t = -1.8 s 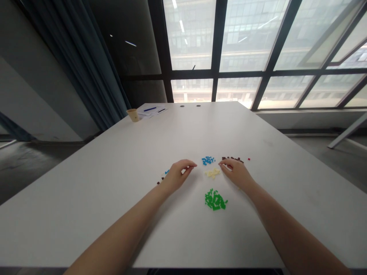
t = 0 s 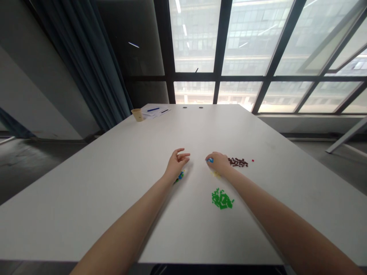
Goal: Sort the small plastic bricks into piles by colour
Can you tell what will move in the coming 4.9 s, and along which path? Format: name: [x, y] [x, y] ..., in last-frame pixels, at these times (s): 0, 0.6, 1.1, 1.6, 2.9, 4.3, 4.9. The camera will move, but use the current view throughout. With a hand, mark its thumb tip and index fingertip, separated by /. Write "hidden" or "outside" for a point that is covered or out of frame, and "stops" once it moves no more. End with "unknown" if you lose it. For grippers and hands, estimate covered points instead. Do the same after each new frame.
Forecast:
small blue brick: hidden hidden hidden hidden hidden [212, 175] [203, 163]
left hand: [189, 159]/[185, 150] [182, 161]/[183, 161] [184, 165]/[183, 167] [184, 165]/[184, 166] [184, 174]/[184, 174] [215, 174]/[213, 177] [205, 163]/[203, 164]
right hand: [210, 161]/[207, 161] [218, 163]/[213, 161] [211, 167]/[207, 163] [211, 169]/[208, 165] [223, 169]/[218, 166] [215, 174]/[211, 175] [204, 177]/[202, 180]

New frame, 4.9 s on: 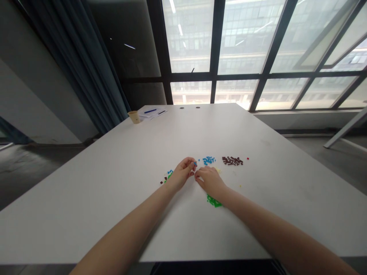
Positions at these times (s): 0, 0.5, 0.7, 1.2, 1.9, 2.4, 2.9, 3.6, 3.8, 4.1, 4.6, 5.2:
small blue brick: [195, 163] [189, 160] [194, 163] [199, 165] [216, 158] [215, 158] hidden hidden hidden hidden hidden hidden
tiny pale brick: hidden hidden hidden hidden hidden hidden [201, 170] [210, 165] [220, 176] hidden hidden hidden
left hand: [196, 163]/[195, 164] [190, 159]/[189, 159] [196, 163]/[194, 162] [200, 166]/[199, 164] [186, 172]/[186, 172] [191, 170]/[192, 171] [201, 170]/[201, 171] [198, 170]/[199, 168] [193, 167]/[194, 165] [191, 166]/[191, 165] [181, 178]/[182, 177] [197, 173]/[199, 171]
right hand: [197, 178]/[195, 180] [196, 163]/[194, 162] [200, 164]/[199, 163] [203, 166]/[201, 165] [217, 158]/[215, 160] [222, 166]/[216, 167] [210, 166]/[203, 165] [212, 167]/[210, 168] [221, 174]/[219, 175] [223, 173]/[222, 172] [222, 168]/[223, 170] [219, 166]/[220, 170]

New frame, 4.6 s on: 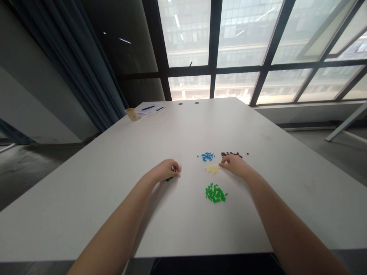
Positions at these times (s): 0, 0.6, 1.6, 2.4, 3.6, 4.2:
small green brick: hidden [195, 168] [205, 174] [214, 180] hidden hidden
left hand: [178, 174]/[180, 174] [195, 170]/[196, 167] [199, 172]/[200, 166] [178, 163]/[179, 163] [198, 173]/[197, 173] [199, 172]/[200, 172]
right hand: [221, 164]/[222, 166] [217, 162]/[219, 165] [209, 176]/[206, 175] [219, 178]/[214, 182] [212, 168]/[203, 169] [202, 172]/[199, 174]

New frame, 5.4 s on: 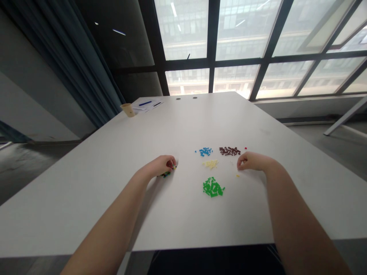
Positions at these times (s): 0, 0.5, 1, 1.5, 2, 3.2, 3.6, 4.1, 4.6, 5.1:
small yellow brick: hidden hidden [191, 162] [197, 164] [197, 168] [238, 176] stops
tiny dark brick: hidden [178, 169] [178, 169] [178, 169] [178, 169] [178, 169] [178, 169] [183, 167] [194, 166] [194, 166]
left hand: [169, 171]/[174, 168] [175, 169]/[176, 170] [190, 162]/[190, 160] [196, 168]/[196, 161] [198, 170]/[198, 163] [179, 158]/[179, 158] [177, 169]/[179, 170] [183, 167]/[185, 169] [194, 166]/[194, 161] [195, 166]/[196, 160]
right hand: [240, 170]/[238, 170] [237, 170]/[235, 169] [221, 163]/[221, 164] [202, 167]/[200, 166] [200, 169]/[198, 169] [244, 174]/[238, 175] [238, 166]/[235, 168] [236, 158]/[234, 159] [225, 158]/[222, 159] [204, 165]/[200, 163]

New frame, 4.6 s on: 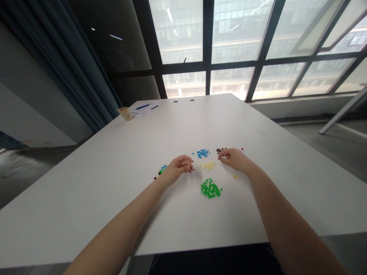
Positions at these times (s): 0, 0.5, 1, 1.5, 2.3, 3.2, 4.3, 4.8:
tiny dark brick: [192, 168] [192, 168] [201, 162] [245, 159] [246, 163] stops
left hand: [191, 168]/[192, 163] [192, 168]/[193, 162] [196, 167]/[195, 162] [173, 165]/[173, 164] [169, 169]/[171, 169] [170, 164]/[173, 165] [193, 164]/[187, 152] [191, 165]/[186, 150]
right hand: [222, 159]/[219, 161] [202, 167]/[197, 165] [205, 162]/[203, 163] [245, 160]/[245, 160] [243, 153]/[245, 155] [244, 158]/[247, 158] [201, 165]/[197, 162] [199, 164]/[193, 161]

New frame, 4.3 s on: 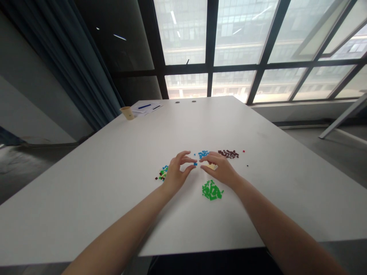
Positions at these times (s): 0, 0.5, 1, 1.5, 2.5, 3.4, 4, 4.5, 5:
small blue brick: [196, 164] [198, 165] [212, 155] hidden hidden hidden hidden hidden hidden
tiny translucent brick: hidden hidden hidden hidden [196, 164] [199, 169] [199, 169] [237, 161] hidden
left hand: [196, 166]/[190, 153] [193, 166]/[188, 151] [171, 167]/[174, 167] [170, 168]/[174, 169] [195, 168]/[193, 160] [197, 173]/[199, 164] [197, 171]/[196, 162] [174, 165]/[175, 167] [166, 162]/[171, 162]
right hand: [203, 166]/[199, 163] [201, 166]/[195, 163] [213, 156]/[210, 155] [215, 150]/[212, 147] [208, 166]/[203, 165] [202, 170]/[199, 169] [201, 171]/[198, 171] [238, 161]/[237, 160] [237, 159]/[235, 160]

